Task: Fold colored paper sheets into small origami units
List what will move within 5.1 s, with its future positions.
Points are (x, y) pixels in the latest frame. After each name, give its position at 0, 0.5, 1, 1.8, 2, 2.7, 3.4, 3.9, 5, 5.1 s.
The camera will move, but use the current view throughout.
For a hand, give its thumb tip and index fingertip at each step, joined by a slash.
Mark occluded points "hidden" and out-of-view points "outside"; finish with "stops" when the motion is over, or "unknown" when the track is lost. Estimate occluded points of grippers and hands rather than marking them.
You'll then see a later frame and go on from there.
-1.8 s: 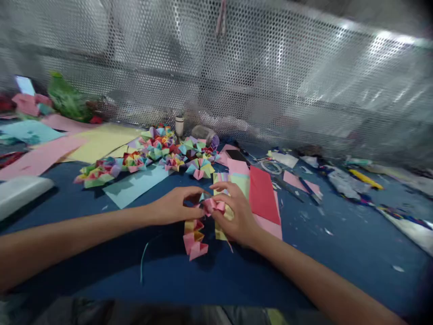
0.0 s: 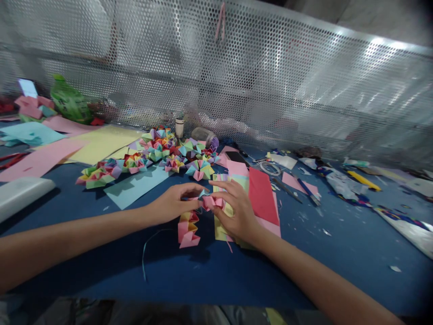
multicolored origami chain: (192, 218) (189, 219) (194, 218) (194, 218) (194, 217) (193, 218) (194, 227) (201, 230) (214, 222) (213, 221)
left hand: (204, 202)/(209, 195) (205, 201)/(210, 191) (201, 206)/(208, 185) (205, 203)/(209, 184) (206, 203)/(208, 184) (204, 206)/(208, 187) (205, 204)/(206, 195) (206, 203)/(210, 195) (203, 202)/(205, 195) (202, 201)/(204, 194)

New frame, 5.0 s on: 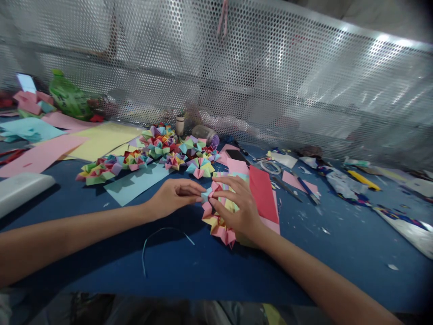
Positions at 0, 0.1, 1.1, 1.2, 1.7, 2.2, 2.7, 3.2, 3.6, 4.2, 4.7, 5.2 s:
multicolored origami chain: (214, 219) (213, 219) (213, 219) (212, 220) (209, 220) (200, 220) (198, 216) (194, 219) (193, 219) (209, 210) stops
left hand: (203, 200)/(205, 192) (203, 198)/(204, 192) (203, 201)/(206, 192) (203, 201)/(207, 194) (205, 202)/(204, 191) (201, 197)/(199, 188) (203, 199)/(198, 188) (200, 201)/(201, 190) (199, 202)/(202, 192) (199, 193)/(204, 187) (202, 198)/(201, 196) (202, 197)/(195, 186)
right hand: (215, 199)/(213, 198) (212, 199)/(214, 198) (211, 199)/(211, 201) (210, 200)/(210, 201) (213, 204)/(204, 199) (219, 195)/(222, 192) (206, 206)/(212, 203) (206, 211)/(209, 207) (207, 210)/(208, 208) (213, 200)/(217, 190) (212, 202)/(223, 190) (212, 202)/(223, 189)

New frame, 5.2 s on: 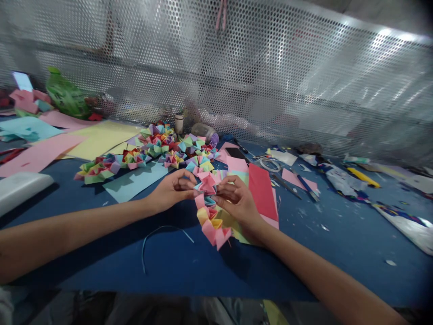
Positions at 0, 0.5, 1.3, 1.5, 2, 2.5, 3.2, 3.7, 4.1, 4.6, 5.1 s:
multicolored origami chain: (210, 209) (211, 210) (212, 216) (206, 219) (206, 216) (211, 209) (206, 211) (208, 201) (205, 201) (201, 198) (200, 204)
left hand: (201, 195)/(194, 184) (200, 196)/(195, 186) (199, 200)/(204, 192) (198, 197)/(200, 195) (199, 198)/(194, 195) (200, 199)/(203, 182) (202, 200)/(206, 192) (203, 226)/(208, 171) (203, 216)/(208, 185) (202, 206)/(199, 191) (203, 207)/(201, 200)
right hand: (211, 200)/(222, 187) (215, 195)/(222, 188) (215, 199)/(212, 194) (212, 202)/(212, 195) (213, 198)/(208, 197) (214, 196)/(209, 194) (213, 196)/(211, 190) (219, 187)/(219, 182) (214, 196)/(214, 189) (210, 210)/(206, 191) (205, 210)/(206, 203)

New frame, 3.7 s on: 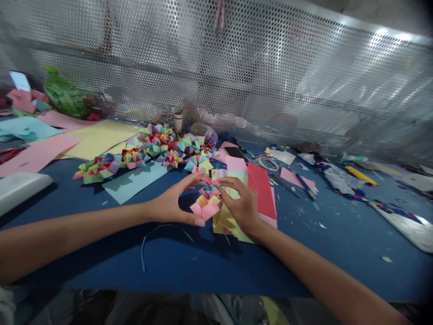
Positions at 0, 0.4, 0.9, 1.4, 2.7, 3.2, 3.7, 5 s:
left hand: (202, 224)/(207, 170) (203, 214)/(207, 184) (201, 205)/(198, 190) (202, 206)/(200, 199) (197, 201)/(192, 206) (203, 206)/(205, 193) (203, 204)/(202, 199) (200, 200)/(201, 181)
right hand: (218, 186)/(218, 181) (213, 194)/(213, 188) (209, 208)/(205, 190) (205, 208)/(206, 202) (202, 215)/(208, 190) (210, 208)/(215, 208) (210, 204)/(213, 206) (216, 195)/(212, 190)

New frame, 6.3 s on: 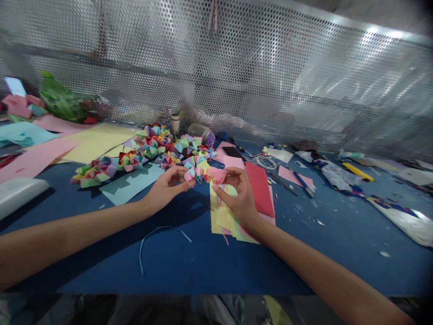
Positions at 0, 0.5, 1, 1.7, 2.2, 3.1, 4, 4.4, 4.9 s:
multicolored origami chain: (203, 172) (197, 180) (203, 178) (199, 195) (197, 178) (178, 167) stops
light green paper sheet: (231, 211) (231, 211) (231, 211) (231, 211) (237, 206) (205, 196) (211, 200) (219, 219) (207, 243)
stack of colored paper sheets: (246, 198) (246, 198) (246, 198) (246, 198) (247, 206) (236, 205) (250, 197) (250, 191) (250, 191)
left hand: (194, 183)/(191, 176) (196, 190)/(187, 179) (195, 188)/(191, 183) (195, 199)/(202, 178) (196, 199)/(204, 193) (198, 193)/(206, 193) (191, 181)/(191, 176) (192, 179)/(194, 178) (196, 185)/(198, 184)
right hand: (215, 186)/(225, 172) (210, 191)/(207, 181) (213, 188)/(215, 184) (204, 200)/(203, 201) (229, 189)/(231, 180) (204, 215)/(196, 190) (237, 169)/(230, 172) (213, 191)/(208, 177) (217, 184)/(209, 190)

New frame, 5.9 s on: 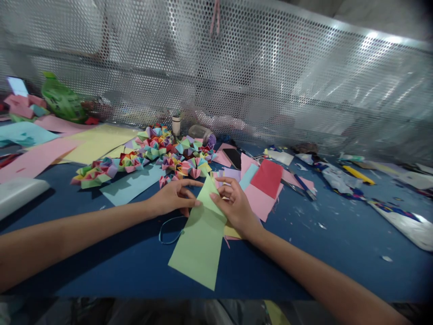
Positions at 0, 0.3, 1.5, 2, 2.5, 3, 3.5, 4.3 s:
light green paper sheet: (202, 236) (198, 244) (189, 252) (188, 251) (187, 250) (187, 249) (195, 225) (201, 216)
left hand: (202, 204)/(204, 187) (203, 206)/(205, 194) (200, 213)/(209, 197) (201, 212)/(209, 196) (200, 212)/(207, 201) (201, 213)/(207, 203) (200, 198)/(199, 189) (199, 192)/(192, 198)
right hand: (211, 194)/(216, 181) (208, 199)/(213, 182) (211, 196)/(218, 181) (216, 190)/(219, 191) (216, 189)/(220, 192) (215, 193)/(221, 194) (212, 193)/(214, 186) (214, 191)/(215, 196)

